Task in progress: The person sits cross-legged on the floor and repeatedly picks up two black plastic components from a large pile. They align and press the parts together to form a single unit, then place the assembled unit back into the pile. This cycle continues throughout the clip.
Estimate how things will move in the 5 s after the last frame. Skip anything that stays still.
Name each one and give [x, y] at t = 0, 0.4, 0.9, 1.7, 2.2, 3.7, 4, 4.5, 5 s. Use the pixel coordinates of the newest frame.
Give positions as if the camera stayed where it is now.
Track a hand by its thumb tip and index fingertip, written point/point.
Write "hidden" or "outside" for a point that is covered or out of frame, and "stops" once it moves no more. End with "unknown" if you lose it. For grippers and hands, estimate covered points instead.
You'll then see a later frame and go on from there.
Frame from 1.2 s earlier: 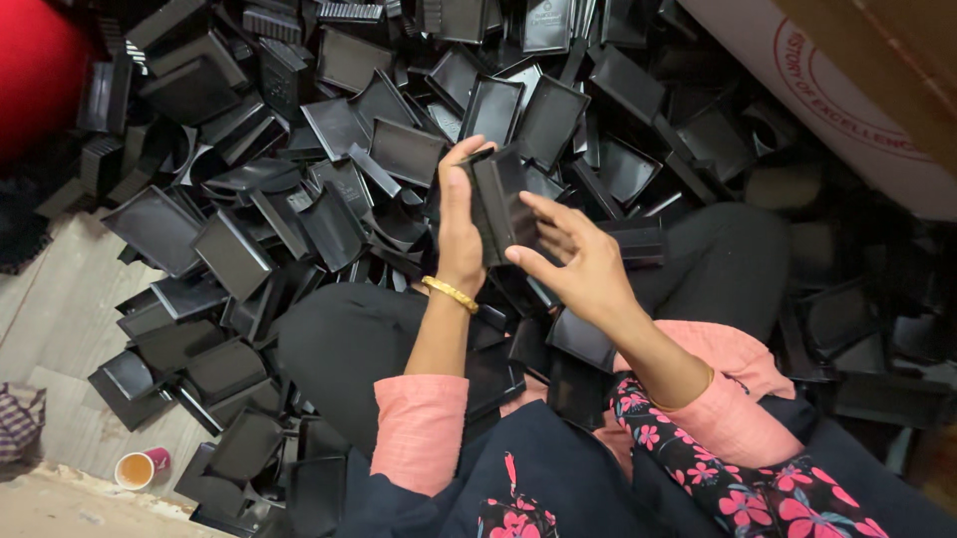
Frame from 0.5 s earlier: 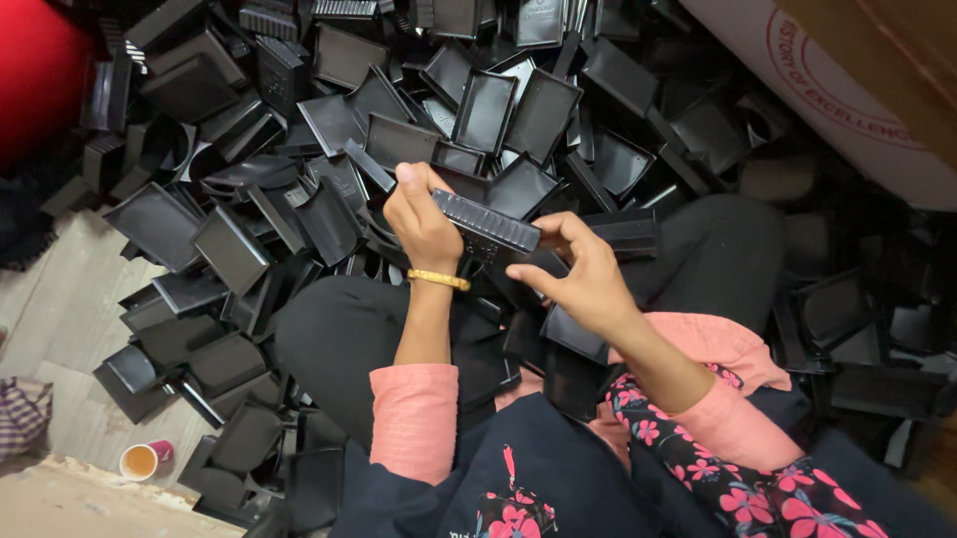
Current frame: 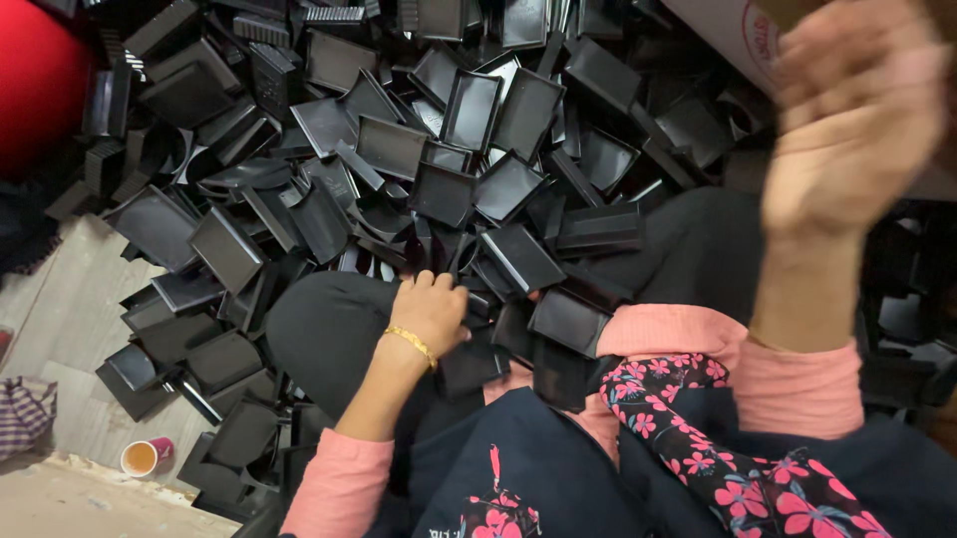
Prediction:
black plastic tray half: [471, 362] [435, 220] [467, 205] [460, 195] [478, 232] hidden hidden hidden hidden
black plastic cover half: [520, 259] [505, 267] [519, 234] [486, 230] [482, 259] hidden hidden hidden hidden
black plastic ribbed half: [443, 194] [443, 194] [443, 194] [443, 194] [443, 194] [493, 137] [492, 132] [495, 148] [504, 150]
glossy black plastic half: [507, 187] [507, 187] [507, 187] [507, 187] [507, 187] [521, 83] [499, 106] [502, 119] [509, 127]
left hand: [470, 325]/[459, 292] [413, 230]/[406, 180] [429, 202]/[453, 157] [427, 201]/[464, 170] [437, 193]/[428, 227] [450, 64]/[488, 47] [451, 70]/[491, 55] [454, 79]/[499, 72] [467, 77]/[509, 75]
right hand: [850, 75]/[803, 64] [508, 297]/[516, 255] [505, 268]/[519, 195] [478, 267]/[495, 197] [499, 271]/[498, 234] [506, 136]/[534, 76] [492, 154]/[513, 99] [502, 158]/[521, 109] [498, 182]/[499, 136]

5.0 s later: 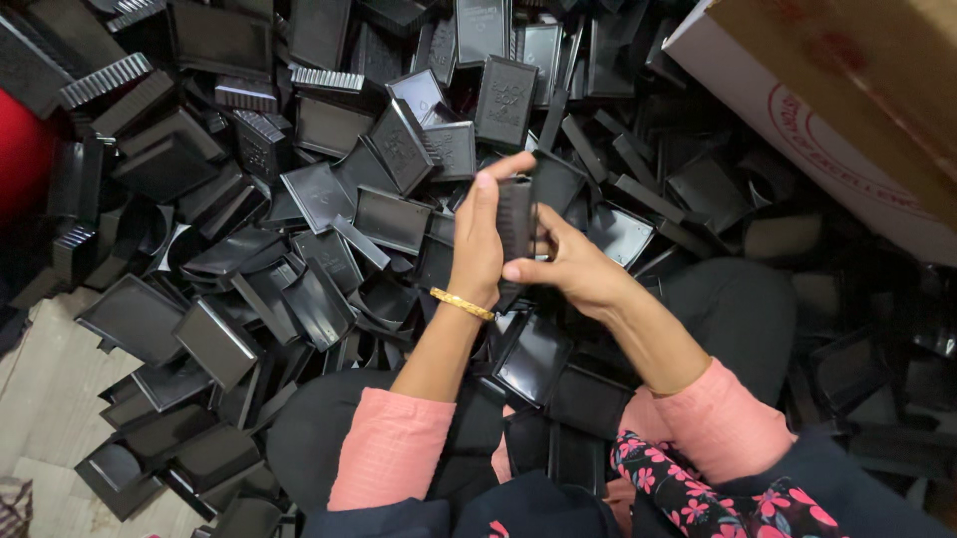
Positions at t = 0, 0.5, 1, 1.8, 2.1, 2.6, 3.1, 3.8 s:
black plastic ribbed half: [513, 220] [505, 265] [509, 252] hidden hidden hidden hidden hidden
glossy black plastic half: [525, 220] [510, 267] [515, 264] hidden hidden hidden hidden hidden
black plastic embossed half: [450, 151] [450, 151] [450, 151] [518, 213] [503, 268] [514, 240] [518, 274] hidden
black plastic cover half: [556, 184] [556, 184] [556, 184] [571, 205] [539, 245] [526, 241] [525, 275] hidden
left hand: [479, 173]/[524, 164] [444, 174]/[496, 224] [432, 161]/[477, 209] [510, 212]/[497, 141] [484, 200]/[513, 192] [483, 198]/[508, 177] [508, 196]/[486, 218] [492, 186]/[476, 144]
right hand: [514, 274]/[510, 215] [539, 306]/[503, 265] [534, 298]/[551, 267] [597, 185]/[611, 166] [531, 291]/[539, 225] [517, 293]/[539, 214] [559, 269]/[526, 267] [646, 189]/[677, 137]

